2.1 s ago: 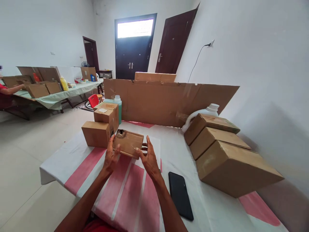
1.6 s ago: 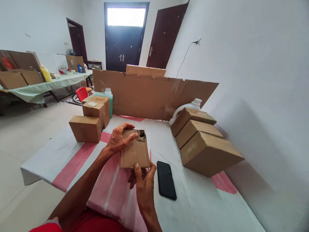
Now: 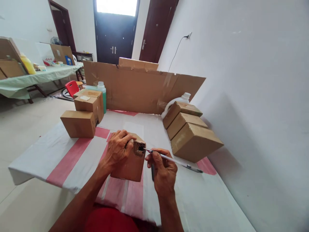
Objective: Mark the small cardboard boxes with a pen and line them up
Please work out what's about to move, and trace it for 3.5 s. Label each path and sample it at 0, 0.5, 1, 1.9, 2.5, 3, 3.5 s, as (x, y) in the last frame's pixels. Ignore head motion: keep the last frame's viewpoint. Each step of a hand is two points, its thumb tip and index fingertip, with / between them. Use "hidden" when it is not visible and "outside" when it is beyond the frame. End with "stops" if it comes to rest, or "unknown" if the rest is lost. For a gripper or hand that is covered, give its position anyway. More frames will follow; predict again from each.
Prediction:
small cardboard box with torn corner: (129, 160) (128, 160) (128, 160) (127, 160) (123, 151) (121, 149) (123, 159)
pen with black cap: (173, 160) (165, 161) (153, 169) (141, 179) hidden hidden hidden
black smartphone: (153, 169) (153, 169) (153, 169) (158, 168) (140, 196) (135, 183) (149, 178)
left hand: (131, 139)/(137, 141) (130, 141)/(136, 142) (128, 140)/(134, 140) (126, 142)/(133, 142) (125, 144)/(132, 144) (126, 144)/(132, 144) (125, 141)/(131, 141)
right hand: (155, 152)/(154, 152) (141, 154)/(141, 156) (142, 170)/(144, 174) (154, 168)/(155, 168) (150, 168)/(122, 178) (150, 167)/(129, 166) (160, 167)/(139, 163)

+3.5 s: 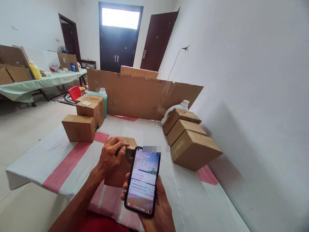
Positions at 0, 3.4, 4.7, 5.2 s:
small cardboard box with torn corner: (121, 164) hidden (201, 162) (201, 162)
flat cardboard box with printed text: (79, 128) (80, 130) (114, 145) (121, 137)
black smartphone: (143, 181) (151, 164) stops
left hand: (123, 146)/(130, 146) (73, 125)/(70, 123) (100, 153)/(102, 148) (111, 137)/(112, 125)
right hand: (157, 173)/(136, 169) (108, 145)/(107, 143) (129, 149)/(129, 141) (132, 141)/(134, 135)

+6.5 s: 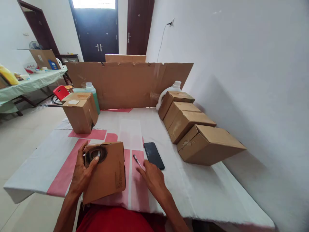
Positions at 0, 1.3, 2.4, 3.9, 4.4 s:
flat cardboard box with printed text: (105, 171) (121, 174) (122, 176) (112, 181) (116, 166)
pen with black cap: (139, 163) (139, 136) (130, 150) stops
black smartphone: (154, 155) (154, 155) (165, 156) (130, 179) (153, 160)
left hand: (97, 155)/(87, 141) (112, 163)/(100, 147) (114, 167)/(107, 156) (115, 169)/(107, 153) (107, 157)/(104, 150)
right hand: (138, 167)/(140, 167) (139, 146)/(140, 148) (162, 158)/(158, 152) (142, 166)/(120, 177) (158, 154)/(158, 162)

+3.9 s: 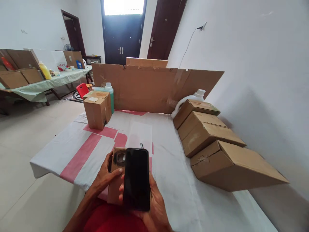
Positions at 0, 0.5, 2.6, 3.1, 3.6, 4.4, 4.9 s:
flat cardboard box with printed text: (117, 177) (123, 165) hidden hidden (239, 188) stops
long cardboard box with white label: (95, 113) (95, 113) (94, 113) (109, 125) (122, 140) (112, 142) (117, 142)
black smartphone: (137, 179) (160, 167) stops
left hand: (122, 167)/(116, 150) (115, 154)/(112, 147) (93, 114)/(92, 112) (107, 143)/(103, 135) (121, 165)/(115, 148) (99, 145)/(103, 136) (102, 125)/(109, 137)
right hand: (149, 170)/(126, 175) (167, 163)/(165, 171) (127, 148)/(127, 146) (114, 136)/(115, 131) (136, 150)/(131, 148) (132, 141)/(131, 145) (131, 142)/(131, 138)

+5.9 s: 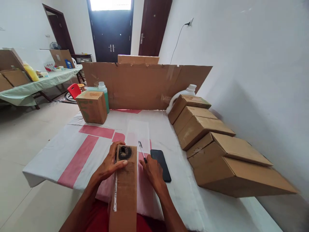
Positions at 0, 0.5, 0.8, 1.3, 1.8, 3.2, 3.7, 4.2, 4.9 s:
long cardboard box with white label: (124, 187) (122, 189) (121, 190) (122, 187) (122, 187) hidden hidden (120, 187) (117, 182)
pen with black cap: (142, 151) (162, 154) (145, 159) (140, 149) (138, 152) stops
black smartphone: (161, 165) (161, 165) (161, 165) (161, 165) (159, 165) (118, 175) (123, 171) (139, 164) (158, 163)
left hand: (126, 161)/(124, 145) (126, 166)/(122, 146) (126, 169)/(121, 146) (123, 164)/(119, 145) (123, 163)/(119, 145) unknown
right hand: (138, 157)/(145, 161) (145, 151)/(145, 153) (124, 162)/(125, 162) (142, 157)/(144, 159) (157, 164)/(165, 163) (126, 160)/(112, 159) (133, 157)/(117, 157) (149, 152)/(131, 151) (162, 159)/(161, 160)

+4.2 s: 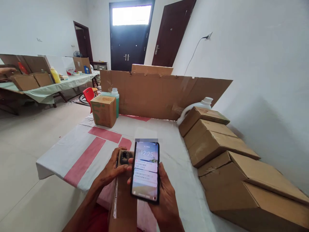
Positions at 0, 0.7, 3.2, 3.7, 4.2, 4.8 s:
long cardboard box with white label: (123, 192) (120, 187) hidden hidden hidden hidden
cardboard box with green print: (104, 111) (104, 111) (104, 111) (105, 114) (106, 118) (110, 162)
black smartphone: (145, 171) (164, 175) (163, 173) stops
left hand: (128, 164)/(126, 149) (116, 150)/(120, 145) (182, 179)/(173, 168) unknown
right hand: (157, 160)/(138, 157) (169, 171)/(167, 172) unknown

